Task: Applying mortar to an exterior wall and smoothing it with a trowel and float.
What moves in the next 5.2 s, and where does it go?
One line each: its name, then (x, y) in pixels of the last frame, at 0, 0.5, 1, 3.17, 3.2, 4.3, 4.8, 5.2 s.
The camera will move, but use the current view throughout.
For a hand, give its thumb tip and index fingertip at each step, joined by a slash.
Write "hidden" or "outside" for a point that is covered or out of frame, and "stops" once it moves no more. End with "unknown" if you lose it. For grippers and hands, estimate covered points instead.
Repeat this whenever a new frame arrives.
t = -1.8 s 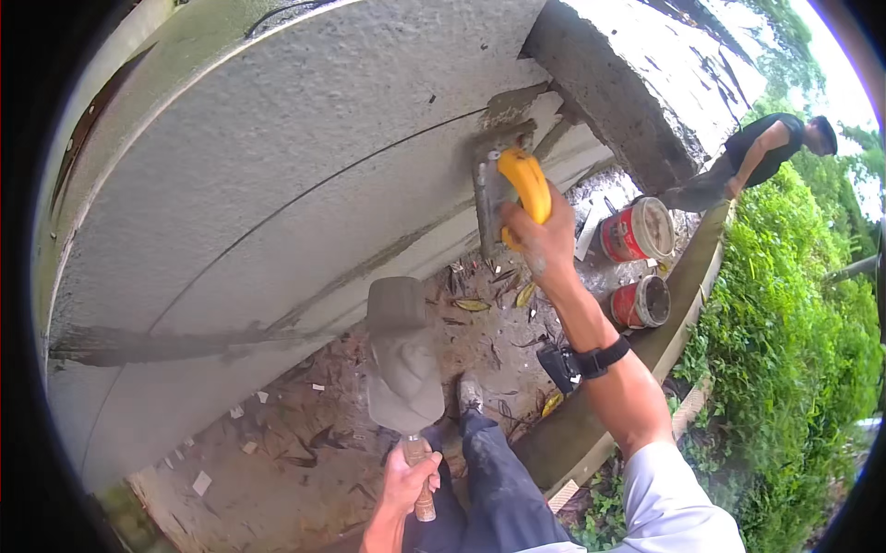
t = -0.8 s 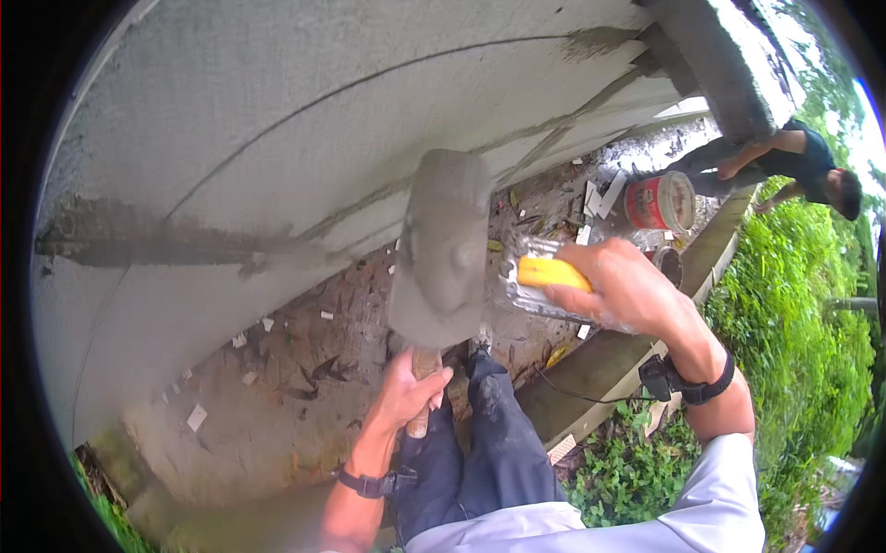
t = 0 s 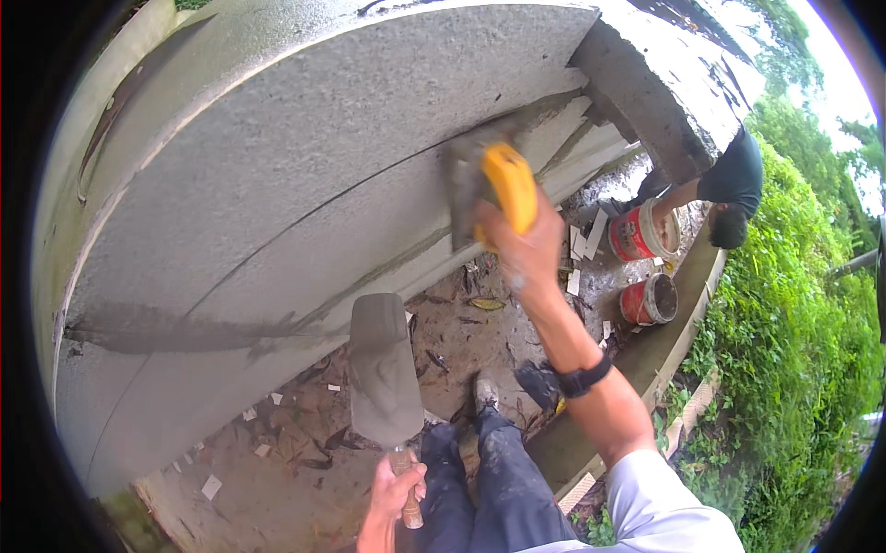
yellow-handled grout float: (496, 188) (576, 182) (434, 337) (301, 340) (306, 333) (300, 328) (285, 426) (183, 310)
wooden-handled metal trowel: (386, 387) (383, 388) (372, 385) (314, 449) (314, 451) (292, 470) (279, 468) (271, 485)
left hand: (424, 468)/(413, 463) (420, 471)/(409, 464) (410, 471)/(401, 465) (375, 513)/(364, 508) (374, 513)/(363, 509) (355, 535)/(347, 531) (332, 537)/(326, 531) outside/(323, 549)
right hand: (482, 210)/(490, 198) (609, 157)/(586, 163) (446, 345)/(442, 333) (312, 343)/(318, 324) (302, 357)/(319, 326) (297, 334)/(309, 326) (276, 395)/(287, 402) (205, 377)/(204, 336)

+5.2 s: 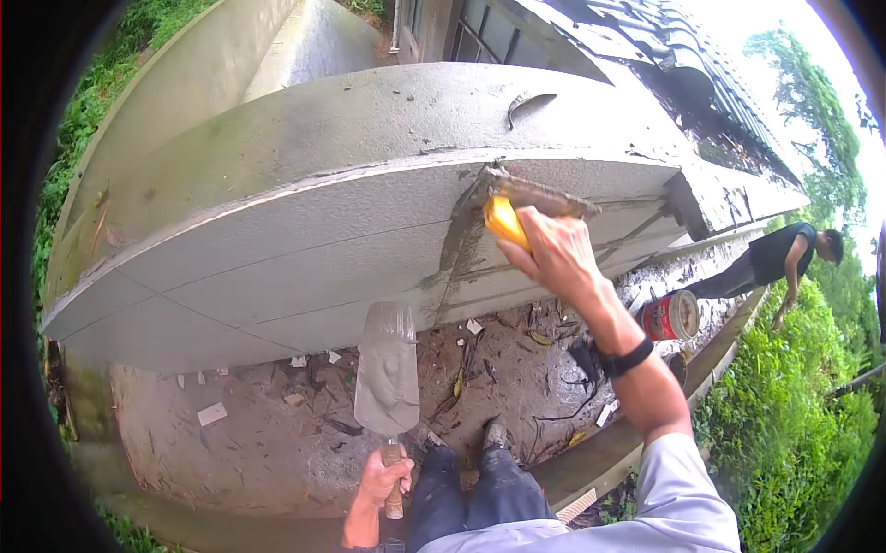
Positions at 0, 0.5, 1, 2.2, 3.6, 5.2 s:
yellow-handled grout float: (523, 207) (513, 241) (416, 423) (438, 284) (396, 314) (265, 326)
wooden-handled metal trowel: (388, 384) (365, 399) (320, 405) (242, 404) (210, 399) (198, 429)
left hand: (411, 464)/(403, 459) (391, 482)/(384, 477) (377, 488)/(369, 486) (303, 483)/(296, 480) (258, 483)/(253, 478) (247, 504)/(242, 497)
right hand: (504, 244)/(524, 224) (538, 215)/(517, 227) (420, 408)/(420, 410) (429, 297)/(435, 289) (396, 320)/(402, 305) (264, 302)/(270, 314)

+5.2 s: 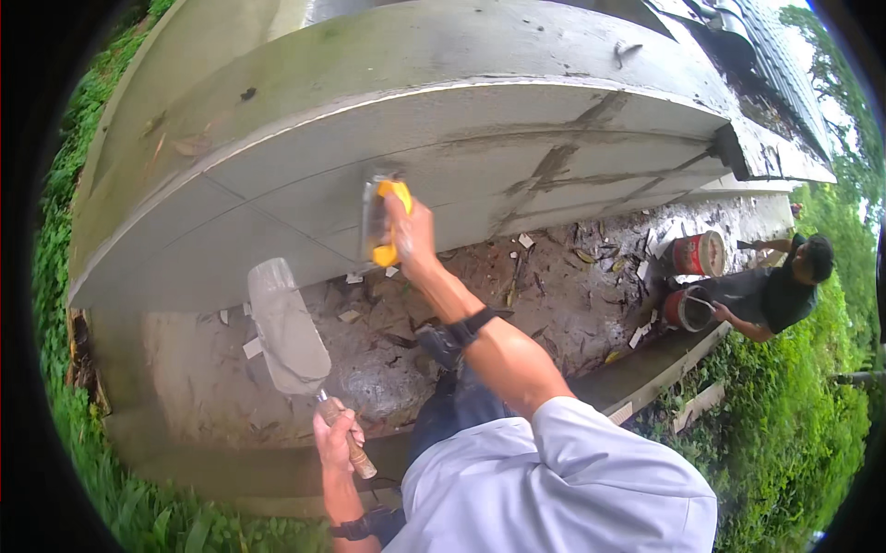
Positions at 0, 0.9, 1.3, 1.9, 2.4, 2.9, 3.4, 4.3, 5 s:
yellow-handled grout float: (385, 218) (439, 184) (443, 217) (348, 217) (410, 212) (274, 298) (318, 287) (337, 221) (346, 211)
wooden-handled metal trowel: (291, 340) (290, 364) (281, 367) (251, 345) (252, 325) (246, 314) (252, 310) (223, 341) (221, 338)
left hand: (348, 413)/(339, 408) (349, 429)/(340, 424) (345, 432)/(337, 427) (318, 411)/(311, 405) (287, 403)/(281, 398) (270, 392)/(267, 389) (272, 390)/(268, 384) (250, 411)/(246, 404) (249, 410)/(246, 403)
right hand: (389, 194)/(388, 208) (432, 190)/(442, 193) (466, 189)/(451, 193) (341, 215)/(349, 224) (438, 186)/(417, 192) (255, 285)/(286, 288) (299, 297)/(334, 287) (326, 218)/(343, 224) (380, 175)/(355, 187)

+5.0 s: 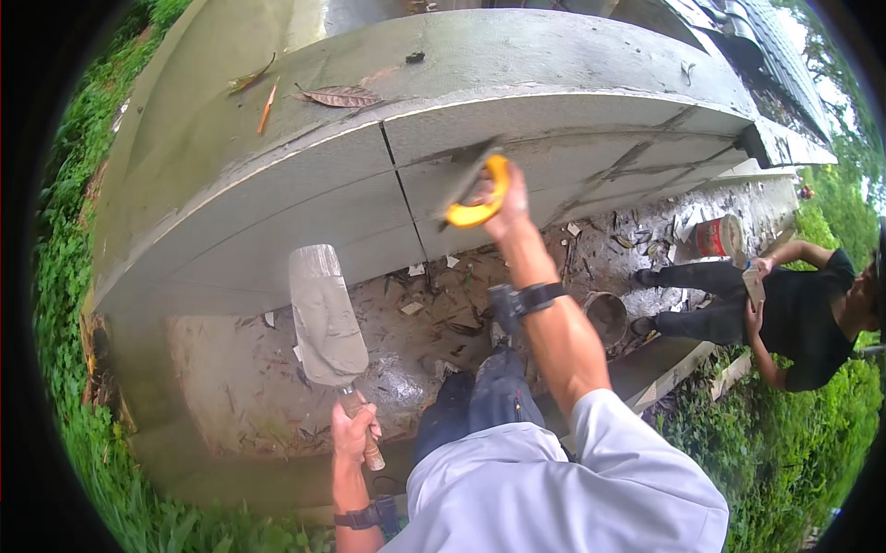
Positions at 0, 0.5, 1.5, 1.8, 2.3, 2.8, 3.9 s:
yellow-handled grout float: (476, 191) (406, 191) (581, 306) (597, 294) (611, 266) (596, 239) (695, 181)
wooden-handled metal trowel: (328, 329) (305, 344) (411, 311) (440, 292) (457, 283) (500, 254) (473, 258)
left hand: (371, 405)/(361, 399) (358, 416)/(349, 410) (415, 392)/(408, 381) (440, 377)/(433, 363) (477, 369)/(465, 354) (508, 347)/(498, 338) (515, 335)/(506, 324)
right hand: (512, 159)/(486, 169) (399, 189)/(408, 195) (569, 317)/(575, 311) (606, 285)/(594, 293) (609, 273)/(600, 277) (599, 296)/(599, 269) (653, 188)/(657, 171)

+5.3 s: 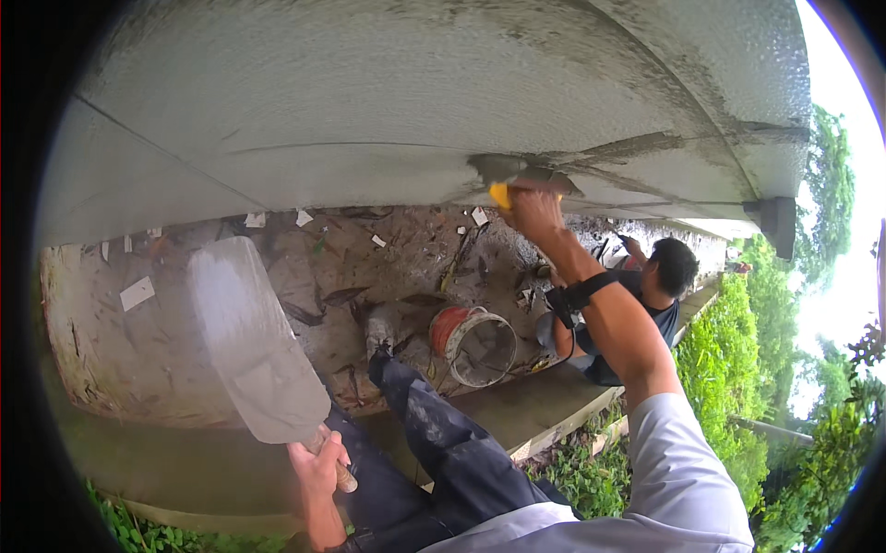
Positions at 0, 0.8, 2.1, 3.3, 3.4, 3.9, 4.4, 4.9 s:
yellow-handled grout float: (519, 185) (460, 180) (301, 331) (294, 207) (257, 217) (319, 181) (311, 241) (208, 327)
wooden-handled metal trowel: (264, 357) (236, 377) (309, 363) (186, 335) (168, 328) (191, 342) (215, 318) (158, 321)
left hand: (334, 434)/(318, 425) (300, 451)/(287, 444) (341, 452)/(333, 445) (207, 438)/(200, 424) (189, 432)/(182, 417) (217, 442)/(209, 428) (233, 421)/(229, 410) (184, 413)/(176, 399)
right hand: (499, 203)/(509, 177) (446, 197)/(456, 176) (296, 337)/(310, 321) (338, 177)/(330, 183) (286, 187)/(291, 195) (314, 185)/(336, 177) (311, 217)/(302, 214) (209, 328)/(217, 297)

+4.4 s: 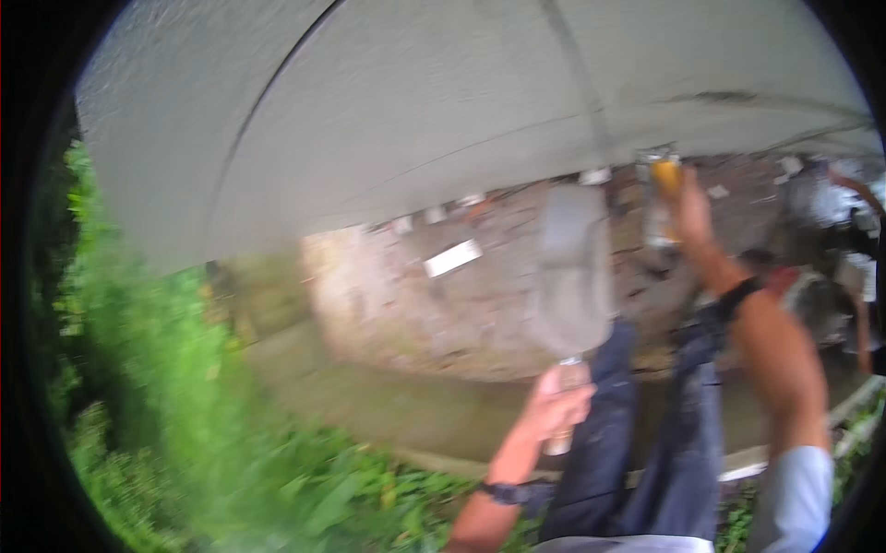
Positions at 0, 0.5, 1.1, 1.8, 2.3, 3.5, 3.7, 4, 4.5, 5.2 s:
yellow-handled grout float: (663, 194) (595, 293) (651, 292) (577, 148) (716, 136) (700, 232) (732, 200) (746, 189) (717, 240) (806, 188)
wooden-handled metal trowel: (572, 283) (490, 294) (501, 270) (473, 296) (474, 295) (620, 242) (625, 229) (622, 218) (641, 187) (617, 202)
left hand: (590, 390)/(584, 379) (521, 387)/(510, 372) (544, 367)/(530, 356) (522, 387)/(509, 378) (514, 390)/(503, 377) (650, 343)/(641, 331) (652, 327)/(644, 319) (634, 296)/(627, 292) (636, 271)/(628, 260) (608, 257)/(600, 243)
right hand: (659, 168)/(645, 167) (600, 294)/(602, 260) (649, 289)/(659, 253) (570, 152)/(589, 127) (743, 118)/(727, 115) (703, 246)/(699, 216) (728, 212)/(726, 190) (762, 193)/(746, 193) (715, 269)/(718, 239) (766, 180)/(761, 164)

